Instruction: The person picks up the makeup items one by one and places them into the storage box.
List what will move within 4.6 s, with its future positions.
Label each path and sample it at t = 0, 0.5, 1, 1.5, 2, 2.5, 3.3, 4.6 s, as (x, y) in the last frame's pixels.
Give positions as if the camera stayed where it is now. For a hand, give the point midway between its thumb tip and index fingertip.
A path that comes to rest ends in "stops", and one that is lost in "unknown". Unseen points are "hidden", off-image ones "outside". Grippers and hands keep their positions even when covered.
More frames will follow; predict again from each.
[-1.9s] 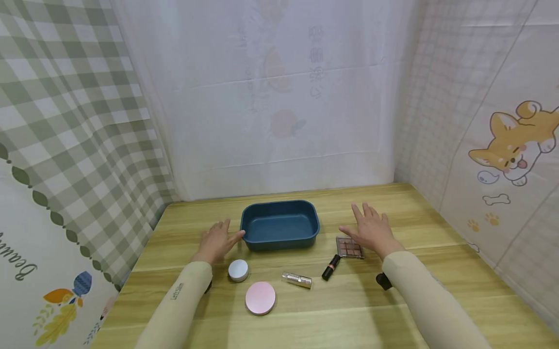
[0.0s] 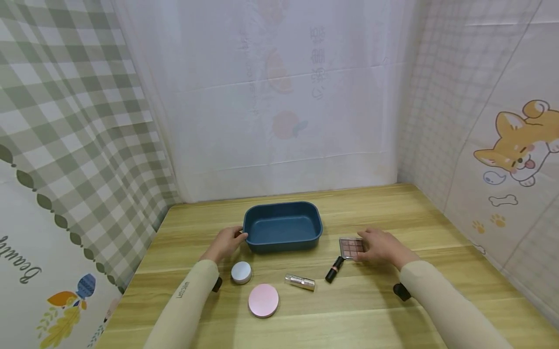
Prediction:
square eyeshadow palette: (352, 249) (353, 249) (352, 249) (351, 241) (346, 225) (334, 216) (312, 218) (282, 225)
right hand: (364, 248) (363, 251) (363, 252) (361, 243) (355, 227) (344, 218) (321, 220) (291, 227)

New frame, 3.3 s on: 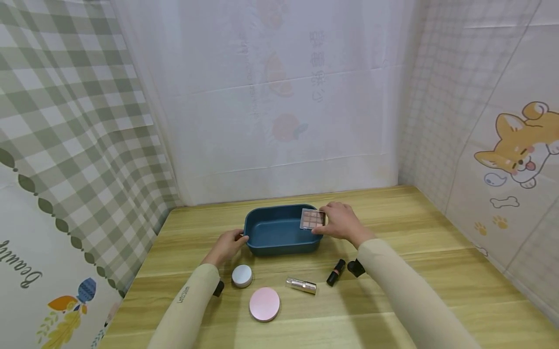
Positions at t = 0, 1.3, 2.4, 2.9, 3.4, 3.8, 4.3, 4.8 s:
square eyeshadow palette: (313, 220) (283, 228) (268, 237) stops
right hand: (322, 222) (291, 230) (276, 239) (276, 242) (276, 237) (285, 230) (298, 224) (316, 222)

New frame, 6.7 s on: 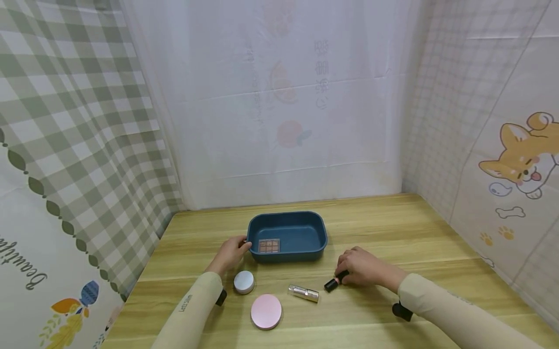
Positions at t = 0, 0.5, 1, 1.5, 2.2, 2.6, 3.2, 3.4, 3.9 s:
black lipstick: (336, 280) (327, 272) (315, 257) (307, 247) (298, 235) (294, 232) (291, 231) stops
right hand: (345, 282) (338, 274) (325, 261) (316, 251) (307, 239) (302, 235) (299, 235) stops

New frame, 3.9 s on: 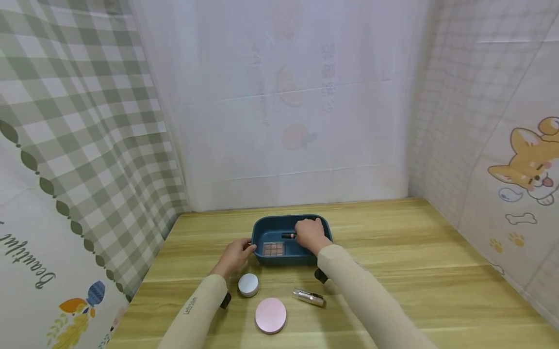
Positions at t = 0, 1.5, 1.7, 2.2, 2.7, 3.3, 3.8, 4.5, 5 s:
black lipstick: (293, 236) (283, 238) (279, 240) (275, 239) (276, 234) stops
right hand: (302, 240) (291, 242) (287, 246) (282, 241) (288, 239) (301, 248) (311, 277) (321, 271) (333, 249)

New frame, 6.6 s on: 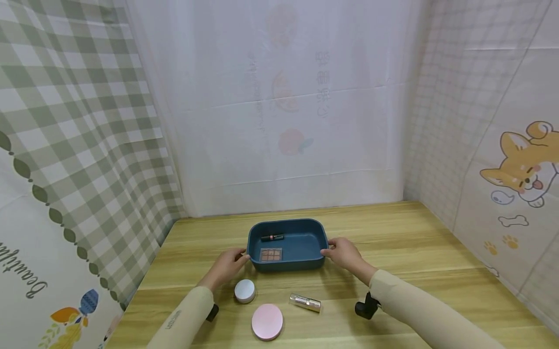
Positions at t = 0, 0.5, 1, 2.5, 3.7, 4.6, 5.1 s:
small round white jar: (245, 291) (245, 291) (245, 290) (246, 268) (280, 242) (289, 248) (291, 251)
left hand: (253, 255) (250, 274) (248, 293) (252, 272) (287, 246) (296, 252) (296, 255)

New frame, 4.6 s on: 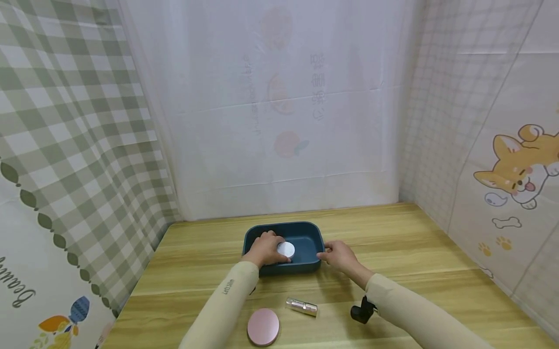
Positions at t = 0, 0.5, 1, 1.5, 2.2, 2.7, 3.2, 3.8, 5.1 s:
round pink compact: (263, 327) (263, 327) (263, 327) (263, 327) (263, 327) (263, 327) (263, 327) (263, 327) (271, 280)
left hand: (292, 255) (293, 258) (294, 258) (289, 250) (271, 259) (266, 284) (269, 316) (270, 334) (277, 284)

